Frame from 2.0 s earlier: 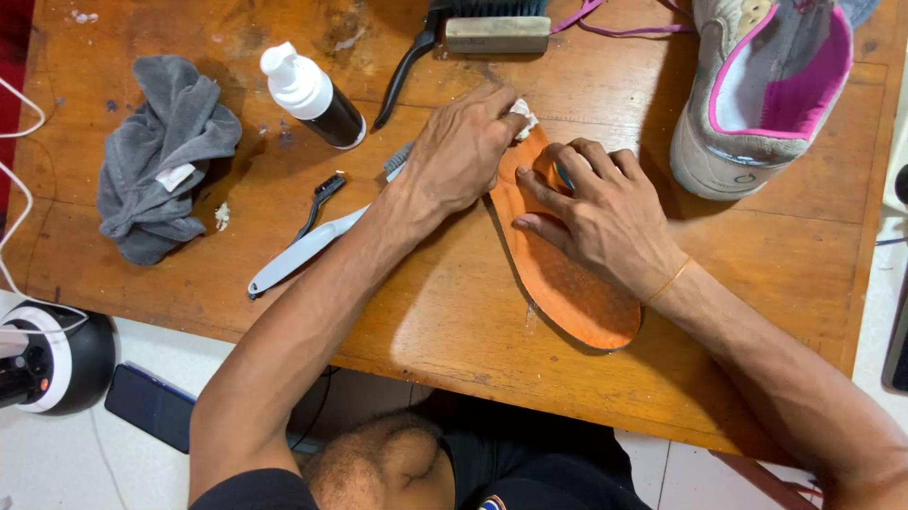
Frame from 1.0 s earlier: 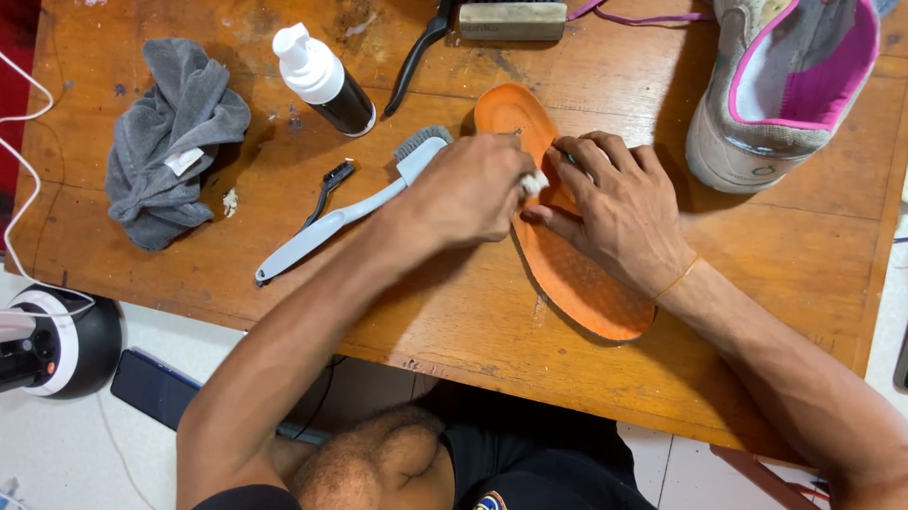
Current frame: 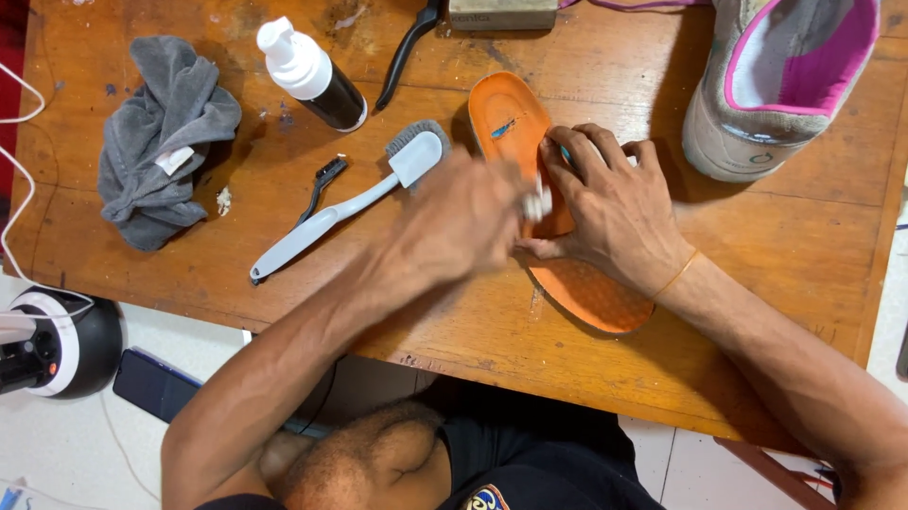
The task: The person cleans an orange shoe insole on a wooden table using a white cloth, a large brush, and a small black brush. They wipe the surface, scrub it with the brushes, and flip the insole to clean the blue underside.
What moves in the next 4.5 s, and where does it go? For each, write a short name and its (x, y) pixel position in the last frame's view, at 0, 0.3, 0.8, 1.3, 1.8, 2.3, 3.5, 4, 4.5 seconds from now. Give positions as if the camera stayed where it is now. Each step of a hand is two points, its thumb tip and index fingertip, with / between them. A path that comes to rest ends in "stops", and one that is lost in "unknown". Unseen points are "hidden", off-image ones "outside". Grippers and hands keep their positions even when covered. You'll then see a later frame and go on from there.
crumpled white wipe: (536, 203) (521, 149) (538, 177) (534, 207) (532, 142) (554, 125) (608, 172) (634, 213) (610, 251)
left hand: (527, 199)/(532, 201) (498, 177)/(517, 154) (523, 197)/(532, 181) (501, 236)/(523, 205) (508, 163)/(532, 151) (535, 131)/(529, 147) (584, 172)/(595, 180) (615, 222)/(614, 223) (590, 265)/(598, 256)
right hand: (513, 254)/(549, 146) (529, 298)/(550, 143) (538, 320)/(560, 160) (539, 319)/(547, 145) (526, 282)/(562, 125) (561, 300)/(581, 230) (592, 327)/(622, 245) (596, 327)/(661, 236) (598, 325)/(658, 243)

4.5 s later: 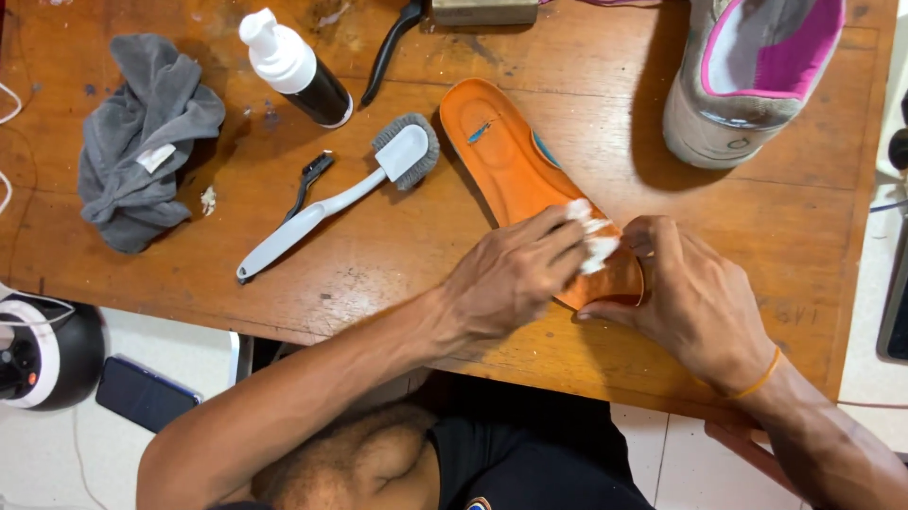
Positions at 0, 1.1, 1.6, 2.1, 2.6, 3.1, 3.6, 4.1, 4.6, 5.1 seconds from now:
crumpled white wipe: (593, 241) (555, 263) (476, 159) (500, 186) (539, 147) (536, 153) (497, 169) (496, 213) (506, 209) (517, 183)
left hand: (574, 255)/(582, 246) (543, 275)/(551, 274) (445, 182)/(473, 165) (497, 218)/(509, 202) (523, 166)/(528, 154) (513, 179)/(517, 174) (477, 167)/(502, 172) (458, 219)/(486, 206) (475, 229)/(505, 209) (523, 197)/(524, 176)
right hand: (585, 317)/(640, 233) (580, 315)/(600, 252) (581, 314)/(600, 252) (577, 312)/(597, 251) (573, 314)/(597, 251) (575, 316)/(600, 253) (570, 319)/(593, 222) (562, 318)/(570, 236) (588, 360)/(569, 229) (593, 342)/(587, 205)

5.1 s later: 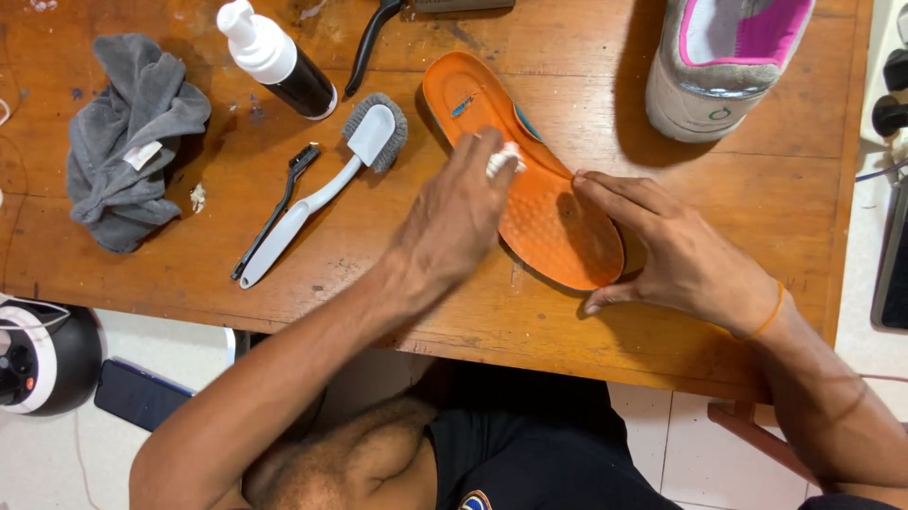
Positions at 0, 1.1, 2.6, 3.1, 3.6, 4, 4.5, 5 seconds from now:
orange shoe insole: (526, 178) (515, 173) (534, 159) (525, 161) (506, 160) (494, 156) (502, 154) (502, 152)
crumpled white wipe: (504, 160) (439, 205) (406, 188) stops
large light gray scrub brush: (324, 195) (324, 195) (324, 195) (319, 200) (314, 180) (405, 216) (425, 240) (409, 228)
left hand: (512, 177)/(513, 156) (455, 225)/(454, 217) (537, 202)/(471, 99) (366, 136)/(371, 130) (328, 170)/(326, 153) (441, 206)/(495, 150) (494, 232)/(552, 194) (456, 207)/(523, 152)
right hand: (588, 320)/(577, 181) (574, 274)/(602, 165) (547, 255)/(553, 246) (569, 220)/(581, 241) (558, 251)/(570, 183) (570, 277)/(572, 250) (575, 304)/(571, 263) (575, 302)/(569, 261)

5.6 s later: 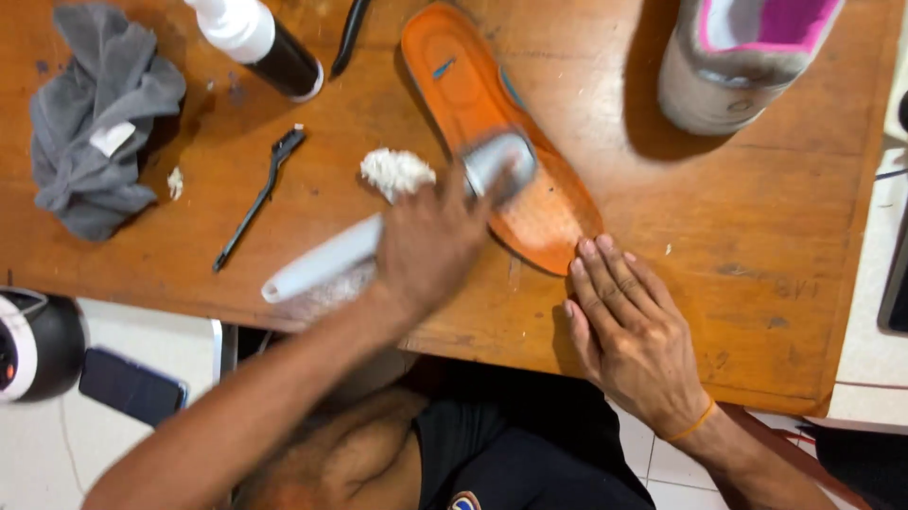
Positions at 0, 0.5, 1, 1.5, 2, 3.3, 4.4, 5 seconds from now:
large light gray scrub brush: (402, 222) (402, 240) (451, 235) (473, 254) (455, 222) (440, 220) (367, 211) (374, 224)
left hand: (460, 197)/(516, 156) (481, 216)/(514, 170) (538, 222)/(596, 195) (545, 251)/(609, 212) (515, 214)/(588, 185) (491, 210)/(556, 169) (411, 178)/(466, 103) (447, 196)/(484, 140)

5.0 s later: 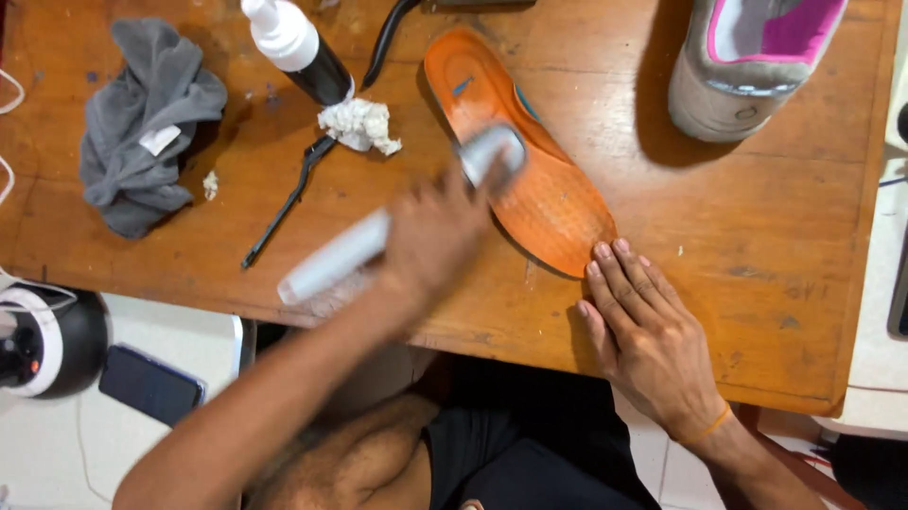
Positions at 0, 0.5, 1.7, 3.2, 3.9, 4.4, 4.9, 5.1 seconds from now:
orange shoe insole: (521, 157) (516, 147) (522, 153) (515, 116) (524, 101) (533, 123) (552, 176) (561, 174)
large light gray scrub brush: (403, 220) (430, 204) (478, 292) (340, 215) (359, 200) (364, 191) stops
black brush with long curved handle: (394, 17) (394, 17) (394, 17) (394, 17) (394, 17) (394, 17) outside outside
left hand: (469, 198)/(506, 145) (516, 220)/(561, 161) (534, 325)/(616, 283) (357, 198)/(403, 147) (380, 186)/(403, 163) (372, 115)/(401, 86) outside (396, 14)/outside
right hand: (584, 304)/(587, 262) (522, 122)/(580, 127) (517, 134)/(526, 115) (556, 130)/(551, 105) (580, 117)/(558, 78) (572, 119)/(562, 70) (572, 163)/(556, 147) (570, 161)/(563, 146)

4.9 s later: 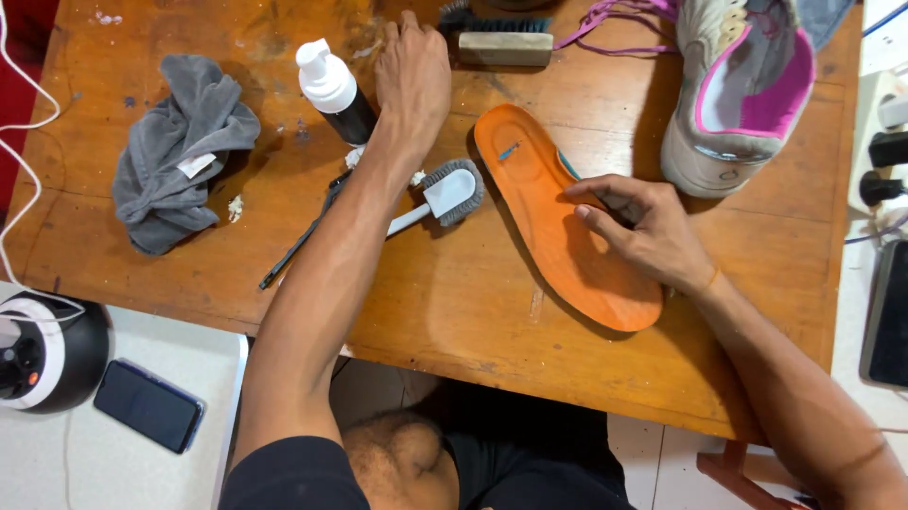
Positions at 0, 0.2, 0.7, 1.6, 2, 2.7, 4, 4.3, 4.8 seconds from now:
orange shoe insole: (559, 221) (567, 220) (557, 227) (545, 211) stops
small black brush: (304, 238) (304, 238) (336, 228) (393, 210) (475, 163) (485, 156) (463, 120) (506, 185) (495, 183)
black brush with long curved handle: (437, 28) (430, 17) (423, 50) (425, 71) stops
left hand: (418, 52)/(422, 52) (421, 69)/(411, 32) (430, 87)/(435, 84) (444, 205)/(469, 180) (541, 213)/(524, 196) (527, 218)/(524, 235) (530, 188)/(513, 184) (550, 251)/(551, 256) (548, 255)/(546, 241)
right hand: (577, 211)/(563, 195) (576, 209)/(569, 195) (574, 205)/(561, 198) (546, 273)/(543, 206) (549, 278)/(534, 212) (553, 276)/(527, 209) (555, 284)/(534, 193) (552, 287)/(534, 193) (549, 288)/(531, 196)

